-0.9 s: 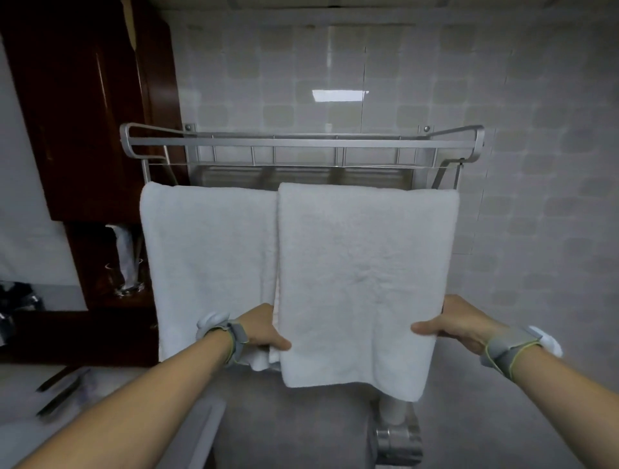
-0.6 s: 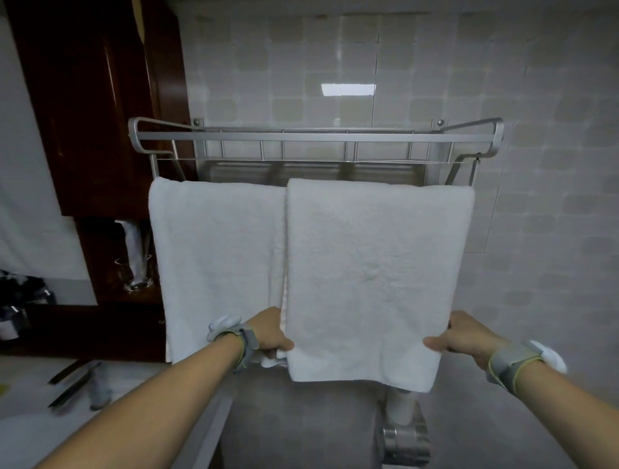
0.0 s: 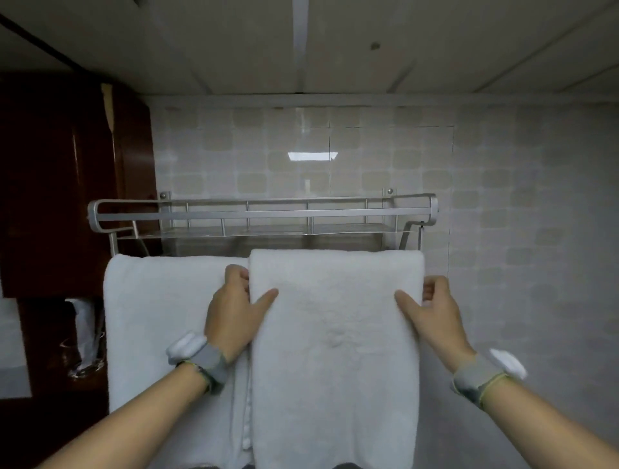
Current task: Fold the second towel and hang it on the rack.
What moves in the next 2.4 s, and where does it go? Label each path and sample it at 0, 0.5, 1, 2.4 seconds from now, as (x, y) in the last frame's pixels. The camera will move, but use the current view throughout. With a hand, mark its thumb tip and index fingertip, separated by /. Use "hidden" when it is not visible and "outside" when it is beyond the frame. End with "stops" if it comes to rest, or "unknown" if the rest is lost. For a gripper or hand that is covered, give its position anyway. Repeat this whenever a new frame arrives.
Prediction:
white folded towel: (336, 360) (336, 350) (339, 352) (306, 360)
left hand: (277, 290)/(257, 280) (316, 250)/(301, 263) (289, 250)/(277, 264) (285, 262)/(276, 270)
right hand: (397, 292)/(414, 284) (348, 248)/(364, 268) (342, 247)/(355, 266) (319, 253)/(334, 267)

